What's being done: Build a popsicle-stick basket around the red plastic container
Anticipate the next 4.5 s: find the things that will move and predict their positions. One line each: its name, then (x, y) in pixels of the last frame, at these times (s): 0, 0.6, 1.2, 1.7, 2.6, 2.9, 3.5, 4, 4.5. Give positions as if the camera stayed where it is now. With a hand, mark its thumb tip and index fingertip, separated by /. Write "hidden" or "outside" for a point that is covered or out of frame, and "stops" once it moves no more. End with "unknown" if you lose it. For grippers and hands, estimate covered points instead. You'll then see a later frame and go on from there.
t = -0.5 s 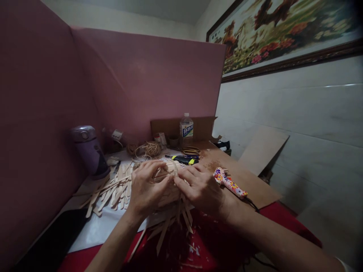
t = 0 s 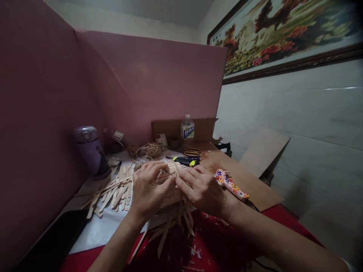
floral hot glue gun: (228, 183) (228, 183) (228, 183) (228, 183) (228, 183) (228, 183) (228, 182) (234, 177) (219, 186)
right hand: (180, 185)/(176, 183) (179, 183)/(175, 183) (180, 183)/(176, 185) (177, 182)/(177, 184) (178, 182)/(177, 183) (179, 183)/(177, 184) (221, 183)/(225, 176) (234, 180)/(231, 180) (217, 206)/(224, 210)

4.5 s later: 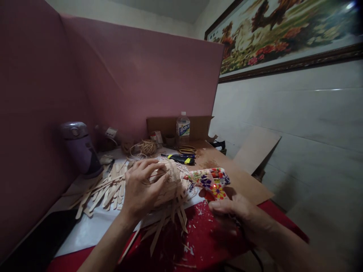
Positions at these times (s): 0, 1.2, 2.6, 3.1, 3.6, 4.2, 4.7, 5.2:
floral hot glue gun: (213, 184) hidden (197, 187) (198, 185) (199, 184) (227, 165) (219, 182) (224, 184)

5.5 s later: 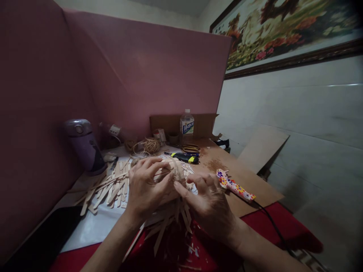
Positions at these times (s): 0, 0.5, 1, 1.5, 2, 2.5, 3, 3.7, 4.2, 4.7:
left hand: (171, 172)/(171, 166) (172, 172)/(172, 166) (171, 172)/(172, 167) (171, 171)/(171, 167) (155, 161)/(158, 153) (158, 161)/(162, 156) (158, 162)/(163, 158) stops
right hand: (186, 194)/(176, 183) (185, 195)/(175, 182) (185, 196)/(175, 183) (184, 198)/(175, 185) (185, 195)/(175, 180) (189, 189)/(182, 176) (178, 177)/(183, 158) (181, 168)/(185, 158) (185, 173)/(186, 177) (180, 181)/(173, 179)

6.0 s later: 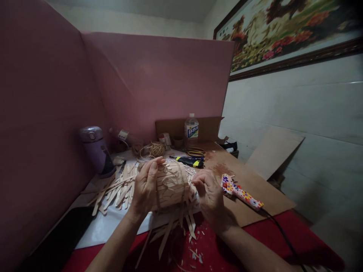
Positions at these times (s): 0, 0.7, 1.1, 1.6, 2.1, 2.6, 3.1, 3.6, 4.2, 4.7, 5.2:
left hand: (156, 162)/(163, 160) (157, 163)/(165, 162) (157, 163)/(165, 162) (157, 163)/(164, 162) (157, 164)/(165, 163) (158, 164)/(166, 162) (158, 164)/(166, 163) (159, 164)/(166, 163) (158, 164)/(167, 164) (157, 165)/(165, 160) (161, 165)/(153, 161)
right hand: (197, 180)/(195, 187) (190, 190)/(179, 184) (188, 192)/(176, 187) (185, 185)/(185, 189) (184, 188)/(179, 185) (186, 195)/(179, 193) (191, 183)/(191, 187) (264, 153)/(257, 178) (197, 168)/(195, 177) (181, 161)/(177, 157) (185, 164)/(180, 161)

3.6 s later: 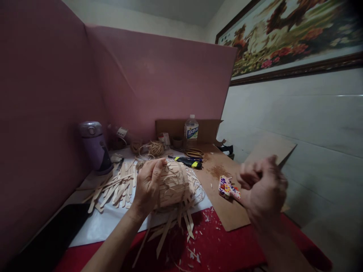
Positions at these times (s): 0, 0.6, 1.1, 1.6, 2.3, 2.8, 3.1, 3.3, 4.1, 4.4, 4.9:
left hand: (161, 162)/(168, 162) (160, 162)/(168, 163) (159, 163)/(167, 159) (162, 164)/(154, 159) (169, 173)/(165, 159) (172, 173)/(167, 159) (170, 172)/(167, 160) (169, 172)/(168, 160) (172, 175)/(170, 161) stops
right hand: (266, 156)/(257, 179) (199, 168)/(196, 176) (183, 160)/(177, 157) (186, 164)/(180, 161) (180, 177)/(178, 178) (176, 176)/(174, 175) (174, 175)/(174, 177) (175, 175)/(175, 178) (182, 176)/(177, 175) (179, 180)/(174, 182) (175, 180)/(169, 179)

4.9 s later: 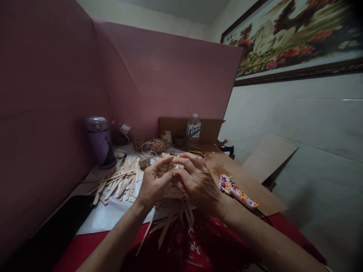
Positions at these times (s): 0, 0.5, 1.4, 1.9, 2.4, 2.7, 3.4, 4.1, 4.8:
left hand: (177, 170)/(175, 158) (176, 177)/(174, 176) (174, 176)/(175, 177) (174, 177)/(176, 166) (174, 177)/(176, 162) (178, 173)/(177, 167) (175, 171)/(172, 166) (171, 167)/(163, 152) (170, 166)/(163, 151)
right hand: (178, 176)/(172, 174) (179, 175)/(175, 174) (183, 177)/(178, 175) (180, 173)/(178, 173) (179, 172)/(176, 169) (180, 172)/(178, 173) (190, 161)/(186, 161) (181, 162)/(178, 153) (167, 168)/(167, 150)

